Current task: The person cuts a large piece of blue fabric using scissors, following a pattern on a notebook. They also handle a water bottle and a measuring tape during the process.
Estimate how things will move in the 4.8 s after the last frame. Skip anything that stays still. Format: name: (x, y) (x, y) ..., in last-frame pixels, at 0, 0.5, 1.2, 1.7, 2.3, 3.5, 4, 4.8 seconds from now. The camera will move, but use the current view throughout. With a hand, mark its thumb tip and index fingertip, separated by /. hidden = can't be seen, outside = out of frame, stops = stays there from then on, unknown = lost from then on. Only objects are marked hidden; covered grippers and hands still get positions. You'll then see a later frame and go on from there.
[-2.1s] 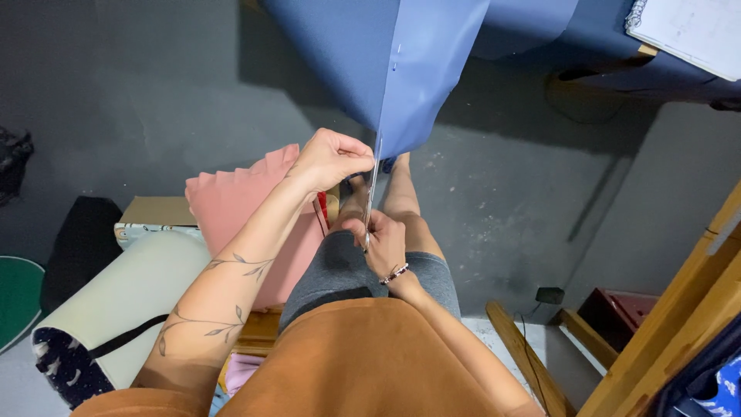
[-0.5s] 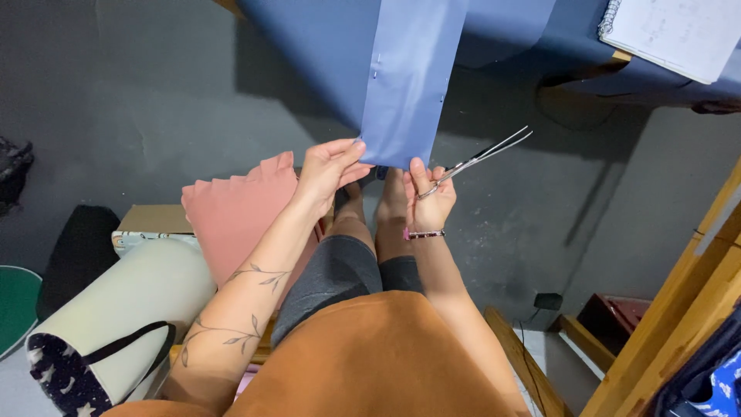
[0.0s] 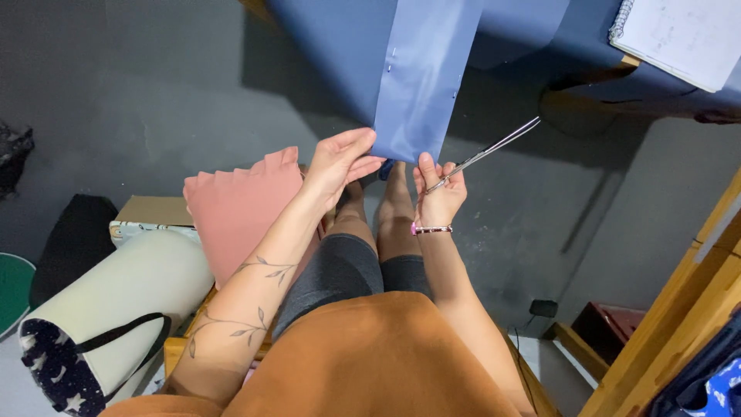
silver metal scissors: (475, 158) (478, 156) (385, 198) (375, 181) (373, 179) (375, 158) (380, 137) (376, 138)
large dark blue fabric: (338, 49) (338, 48) (337, 45) (338, 42) (339, 46) (333, 30) (332, 22) (323, 13)
shiny light blue pattern piece: (426, 70) (426, 69) (426, 63) (428, 60) (426, 65) (433, 41) (440, 27) (444, 6)
left hand: (374, 133)/(376, 133) (374, 123)/(385, 134) (388, 144)/(356, 155) (395, 147)/(358, 160) (395, 146)/(356, 161) (391, 150)/(364, 162) (375, 168)/(379, 177) (372, 138)/(371, 135)
right hand: (427, 154)/(442, 169) (427, 153)/(442, 168) (371, 218)/(373, 246) (352, 201)/(354, 233) (343, 199)/(357, 233) (345, 182)/(357, 213) (352, 161)/(358, 198) (346, 164)/(354, 199)

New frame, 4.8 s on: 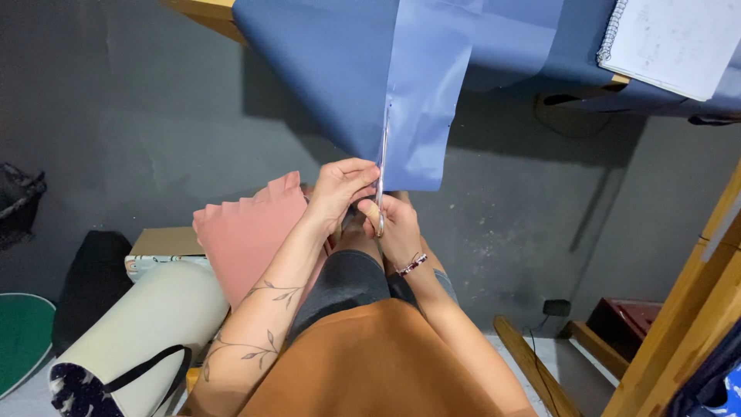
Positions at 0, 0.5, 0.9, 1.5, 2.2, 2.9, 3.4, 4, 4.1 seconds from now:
silver metal scissors: (382, 171) (381, 169) (382, 161) (381, 154) (382, 136) (383, 141) (391, 113) (396, 88) (395, 89)
large dark blue fabric: (324, 58) (328, 59) (326, 56) (326, 48) (336, 15) (337, 12) (342, 5) stops
shiny light blue pattern piece: (440, 52) outside stops
left hand: (378, 170)/(376, 166) (374, 170)/(374, 166) (375, 171)/(373, 166) (371, 172)/(369, 163) (372, 176)/(371, 169) (369, 175)/(367, 176) (371, 183)/(367, 178) stops
right hand: (356, 198)/(365, 230) (356, 194)/(365, 226) (360, 184)/(367, 217) (359, 173)/(366, 206) (356, 157)/(366, 180) (359, 163)/(370, 184) (363, 137)/(376, 160) (369, 116)/(379, 143) (369, 117)/(380, 144)

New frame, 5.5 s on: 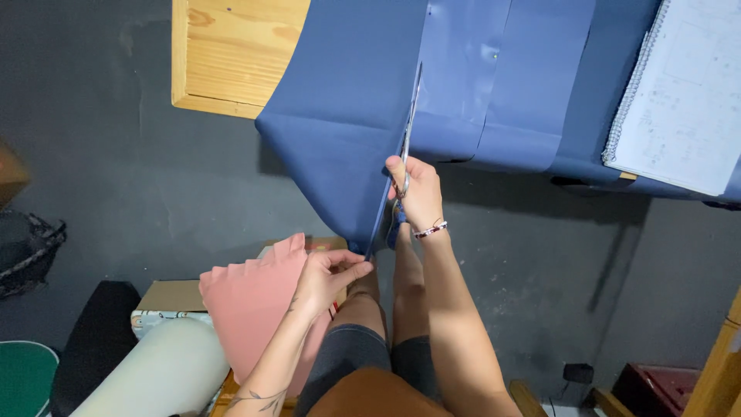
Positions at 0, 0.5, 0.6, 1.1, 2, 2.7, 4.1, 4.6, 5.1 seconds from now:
silver metal scissors: (409, 133) (409, 128) (413, 112) (413, 112) (421, 64) (427, 38) (439, 188) (411, 279) (372, 278)
large dark blue fabric: (350, 98) (350, 87) (351, 86) (348, 80) (352, 80) (346, 79) (353, 51) (346, 86) (346, 71)
thin blue fabric strip: (383, 203) (381, 196) (384, 189) (384, 184) (382, 169) (385, 155) (373, 136) (375, 138) (366, 121)
left hand: (372, 267)/(368, 261) (371, 270)/(368, 260) (373, 272)/(370, 263) (370, 270)/(366, 263) (364, 275)/(359, 267) (360, 279)/(357, 270) (336, 258)/(333, 250) (344, 269)/(338, 252) (321, 253)/(321, 241)
right hand: (385, 154)/(387, 192) (386, 145)/(391, 188) (392, 127)/(394, 175) (388, 131)/(397, 173) (402, 70)/(401, 128) (406, 49)/(411, 104) (419, 210)/(434, 243) (424, 320)/(458, 317) (380, 321)/(394, 319)

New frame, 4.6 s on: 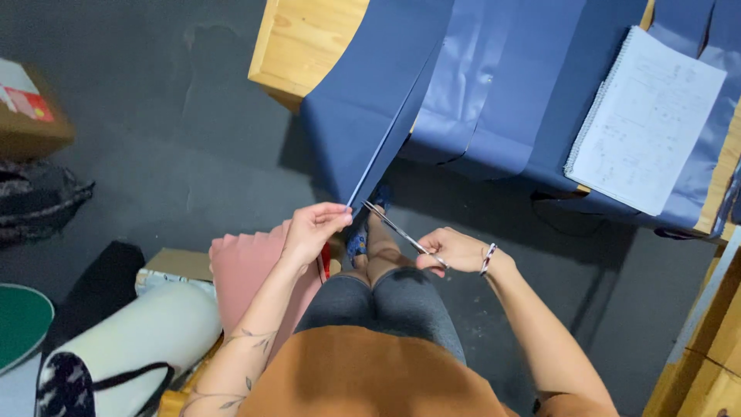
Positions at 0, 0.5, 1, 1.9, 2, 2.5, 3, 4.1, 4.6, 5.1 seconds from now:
silver metal scissors: (403, 235) (373, 232) (377, 234) (472, 178) (485, 153) (505, 84) (530, 110) (556, 141) (547, 126) (547, 127)
large dark blue fabric: (370, 98) (373, 90) (366, 92) outside stops
thin blue fabric strip: (391, 127) (386, 113) (386, 119) (322, 59) (331, 39) (317, 31) stops
left hand: (353, 217)/(350, 206) (336, 205)/(337, 199) (333, 210)/(337, 204) (242, 95)/(239, 91) (221, 53)/(221, 50) (387, 89)/(369, 63) (423, 54)/(428, 30) (382, 28)/(381, 8) (453, 102)/(470, 47) (467, 117)/(501, 64)
right hand: (409, 268)/(435, 269) (374, 265)/(384, 270) (376, 275)/(396, 278) (463, 203)/(452, 214) (471, 173)/(468, 189) (489, 105)/(499, 130) (506, 118)/(511, 144) (521, 143)/(526, 162) (519, 135)/(528, 151) (520, 135)/(529, 149)

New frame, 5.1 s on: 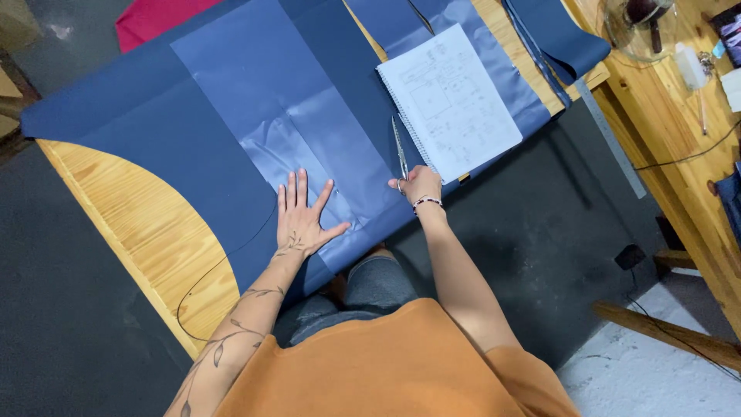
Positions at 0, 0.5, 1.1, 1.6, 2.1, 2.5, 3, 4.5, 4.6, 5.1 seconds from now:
silver metal scissors: (402, 159) (401, 158) (399, 156) (394, 156) (396, 141) stops
left hand: (349, 228)/(331, 180) (350, 227)/(333, 180) (345, 219)/(331, 178) (346, 216)/(334, 177) (369, 184)/(346, 166) (380, 202)/(344, 192) (367, 201)/(299, 225) (373, 204)/(300, 223) stops
right hand: (393, 183)/(407, 184) (395, 182)/(409, 183) (394, 182)/(410, 183) (387, 185)/(403, 185) (466, 127)/(466, 123) (529, 99)/(532, 97) (497, 124)/(518, 85) (495, 124)/(518, 85) (495, 123)/(519, 86) (571, 88)/(569, 89)

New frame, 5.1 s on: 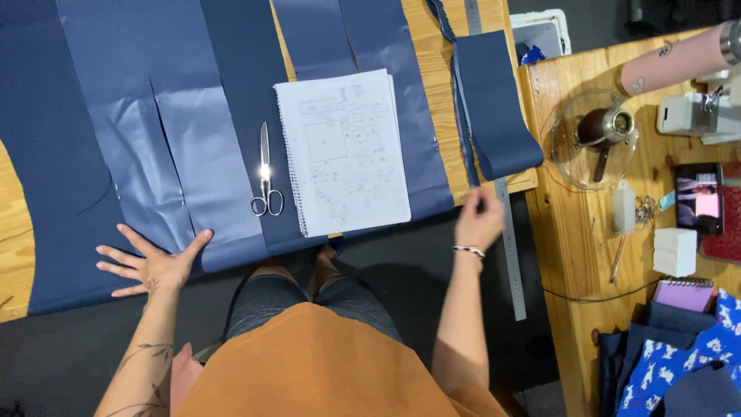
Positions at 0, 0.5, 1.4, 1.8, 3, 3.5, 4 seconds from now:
long steel ruler: (502, 195) (493, 194) (467, 131) (450, 116) (440, 121) stops
left hand: (209, 233)/(116, 227) (208, 233)/(113, 228) (211, 235)/(115, 228) (212, 238)/(119, 231) (212, 240)/(124, 232) (208, 240)/(117, 228) (192, 222)/(120, 225)
right hand: (476, 191)/(477, 189) (491, 210)/(500, 201) (461, 203)/(477, 193) (437, 197)/(452, 186) (354, 192)/(352, 182) (491, 193)/(501, 185) (600, 269)/(605, 268)

